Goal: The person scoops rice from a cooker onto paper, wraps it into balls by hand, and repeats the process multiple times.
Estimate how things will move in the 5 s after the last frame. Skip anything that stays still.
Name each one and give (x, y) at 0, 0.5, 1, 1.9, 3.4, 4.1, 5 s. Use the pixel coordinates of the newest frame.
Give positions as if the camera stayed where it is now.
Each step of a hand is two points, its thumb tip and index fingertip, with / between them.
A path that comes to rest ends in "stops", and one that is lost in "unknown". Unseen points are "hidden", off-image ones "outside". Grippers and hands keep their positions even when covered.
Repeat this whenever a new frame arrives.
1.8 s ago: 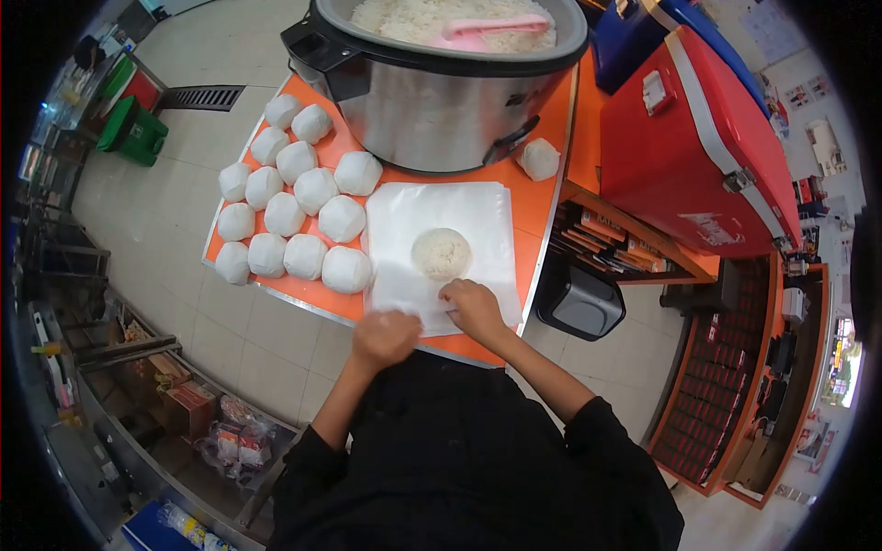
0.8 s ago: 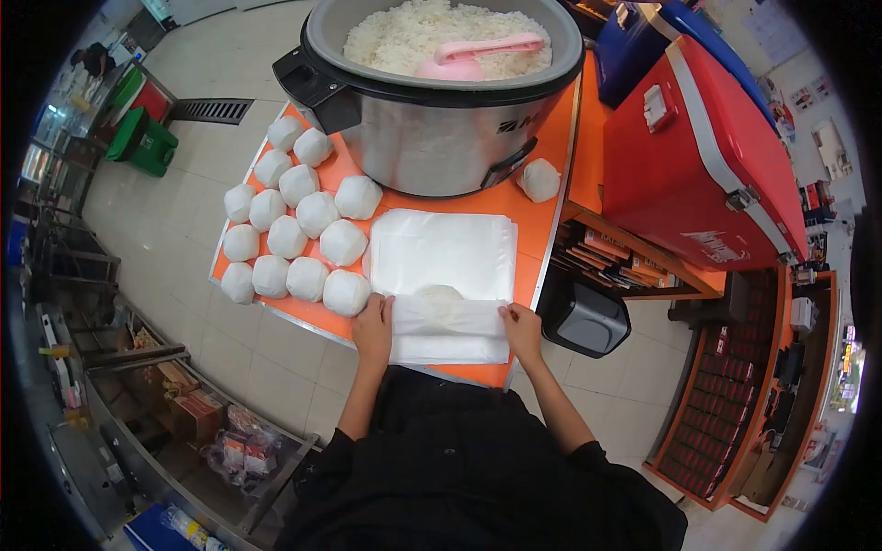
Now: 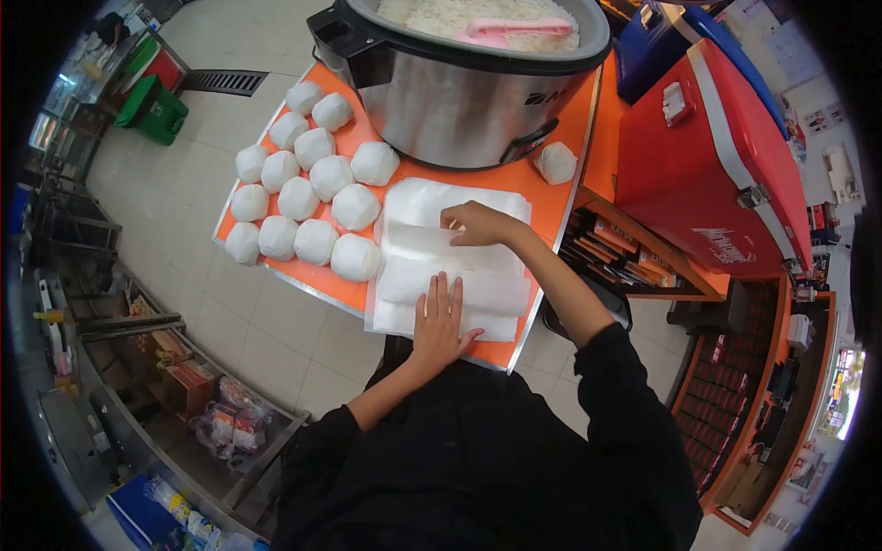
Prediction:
pink rice scoop: (503, 30) (503, 30) (503, 30) (503, 30) (503, 30) outside (526, 46)
rice portion in white paper: (444, 280) (452, 286) (458, 282) (459, 281) (591, 114) hidden hidden
left hand: (483, 329)/(459, 279) (431, 321)/(426, 298) (417, 289)/(419, 275) (425, 283)/(437, 255) (456, 230)/(429, 185) outside (318, 14)/outside
right hand: (452, 245)/(452, 233) (439, 304)/(445, 274) (475, 311)/(486, 287) (483, 293)/(482, 285) (574, 125)/(595, 129) outside (498, 26)/(524, 36)

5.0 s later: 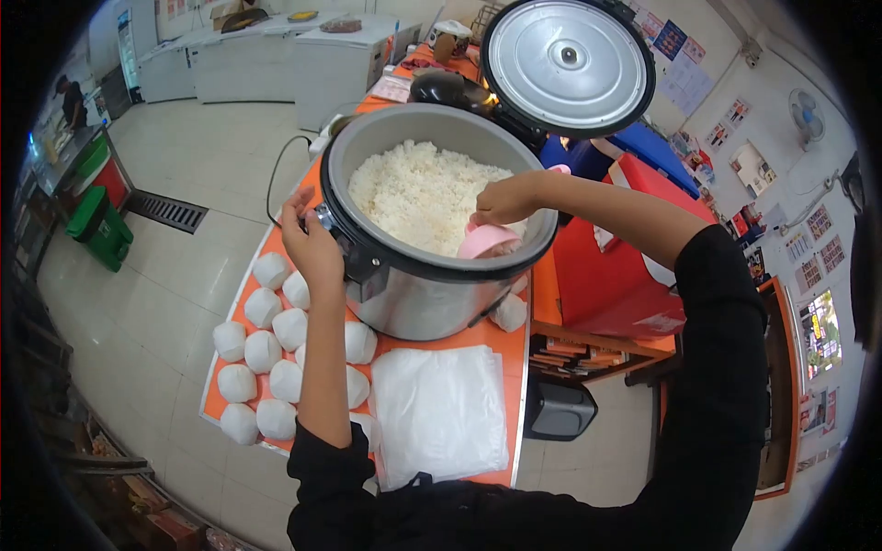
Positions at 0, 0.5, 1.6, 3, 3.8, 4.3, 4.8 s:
pink rice scoop: (493, 234) (434, 182) (445, 229) (447, 408) (479, 218) stops
left hand: (311, 214)/(310, 193) (310, 210)/(312, 192) (309, 209)/(321, 195) (443, 465)/(407, 429) (433, 461)/(428, 454) (419, 473)/(415, 460) (393, 424)/(389, 424)
right hand: (471, 221)/(488, 221) (445, 160)/(449, 163) (453, 203)/(478, 226) (461, 429)/(473, 411) (454, 469)/(453, 451) (482, 485)/(476, 479) (505, 425)/(507, 429)

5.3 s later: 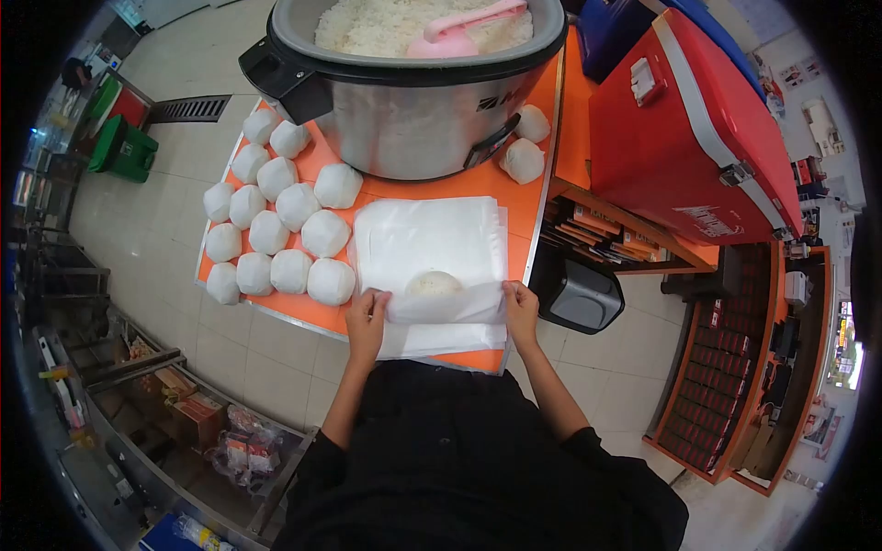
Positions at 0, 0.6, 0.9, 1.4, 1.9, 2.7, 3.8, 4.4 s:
rice portion in white paper: (437, 296) (435, 290) (433, 296) (438, 305) (442, 302) (441, 307) (568, 101) hidden
left hand: (393, 301)/(388, 299) (461, 347)/(449, 306) (475, 345)/(443, 300) (440, 343)/(433, 318) (405, 307)/(407, 301) (418, 316)/(417, 284) (412, 235)/(381, 201) (220, 56)/(204, 41)
right hand: (506, 282)/(504, 296) (438, 243)/(441, 219) (436, 259)/(435, 239) (440, 334)/(441, 301) (466, 326)/(478, 304) (462, 322)/(467, 297) (569, 94)/(587, 103) (443, 31)/(431, 22)

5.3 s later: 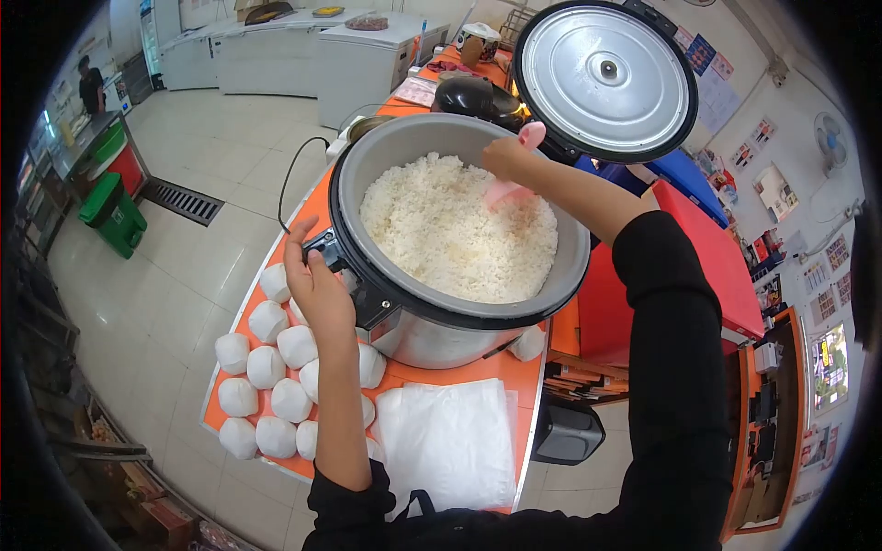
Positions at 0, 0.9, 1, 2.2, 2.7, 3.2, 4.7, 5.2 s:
pink rice scoop: (510, 186) (499, 236) (493, 209) (450, 271) (442, 255) (464, 267) (460, 435) (478, 267)
left hand: (312, 252)/(313, 219) (310, 254)/(319, 225) (312, 253)/(321, 222) (311, 251)/(319, 222) (311, 253)/(319, 226) (313, 253)/(321, 225) (444, 493)/(416, 450) (418, 507)/(426, 498)
right hand: (496, 179)/(500, 174) (501, 231)/(520, 236) (490, 195)/(496, 201) (464, 245)/(466, 247) (453, 247)/(467, 267) (478, 251)/(501, 275) (476, 461)/(488, 439) (530, 306)/(538, 276)

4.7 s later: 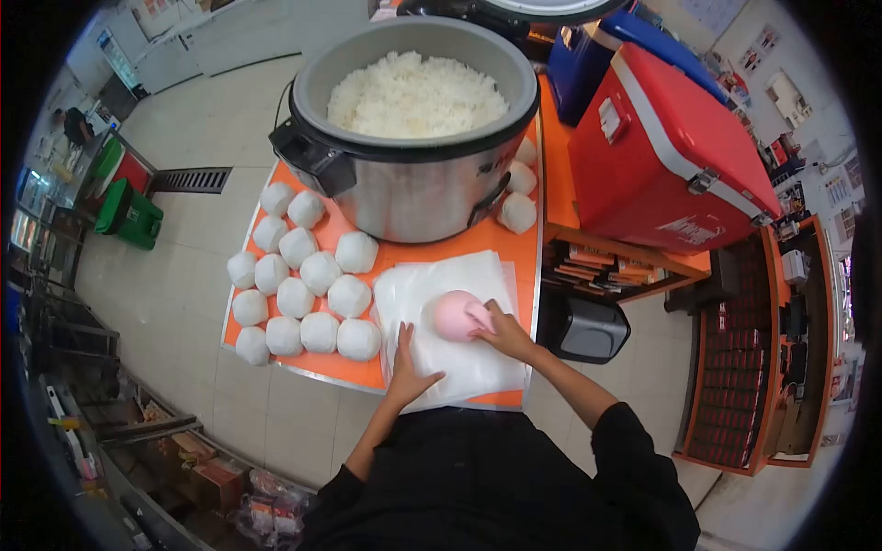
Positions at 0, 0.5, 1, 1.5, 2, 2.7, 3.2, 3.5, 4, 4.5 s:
pink rice scoop: (462, 315) (419, 119) (450, 118) stops
left hand: (443, 374)/(409, 326) (418, 391)/(425, 380) (429, 385)/(409, 367) (401, 375)/(406, 374) (419, 343)/(405, 323) (487, 373)/(458, 329) (449, 359)/(448, 327) (465, 371)/(460, 336) (470, 376)/(463, 339) (428, 352)/(428, 344)
right hand: (470, 333)/(481, 310) (428, 109)/(426, 82) (462, 388)/(455, 381) (517, 379)/(519, 374) (501, 312)/(507, 295) (458, 314)/(448, 305) (457, 361)/(458, 336) (503, 322)/(495, 293) (460, 350)/(463, 325) (485, 351)/(492, 334)

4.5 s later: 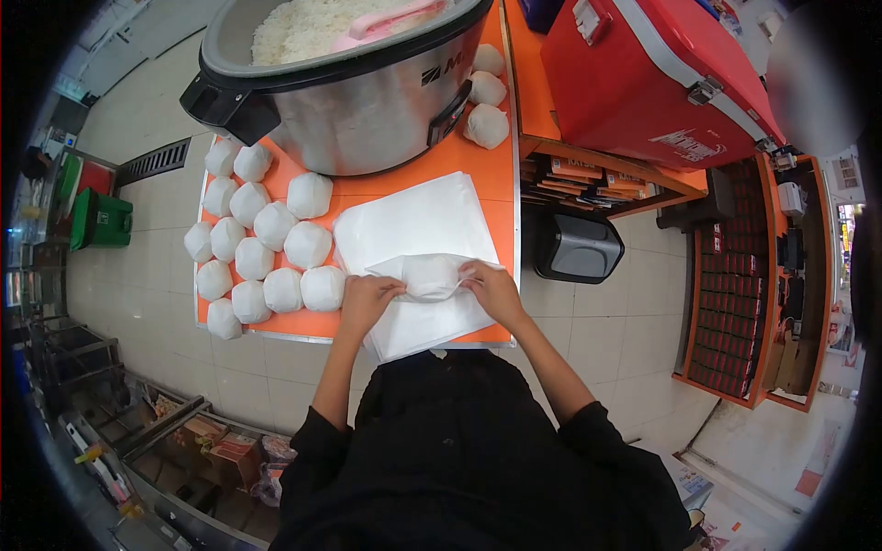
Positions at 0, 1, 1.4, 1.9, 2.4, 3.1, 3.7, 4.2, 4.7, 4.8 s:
pink rice scoop: (382, 26) (382, 26) (382, 26) (382, 26) (382, 26) (382, 26) (355, 32) outside (303, 45) (310, 55)
rice portion in white paper: (431, 277) (435, 286) (440, 265) (452, 233) (486, 162) stops
left hand: (401, 294)/(399, 285) (423, 305)/(409, 270) (453, 304)/(415, 258) (458, 239)/(389, 209) (323, 447)/(329, 440) outside unknown
right hand: (464, 286)/(470, 266) (457, 297)/(458, 268) (441, 268)/(451, 240) (457, 237)/(466, 209) (463, 271)/(438, 248) (467, 460)/(435, 445) outside/(360, 2) outside (304, 21)/(311, 28) (310, 38)/(313, 47)

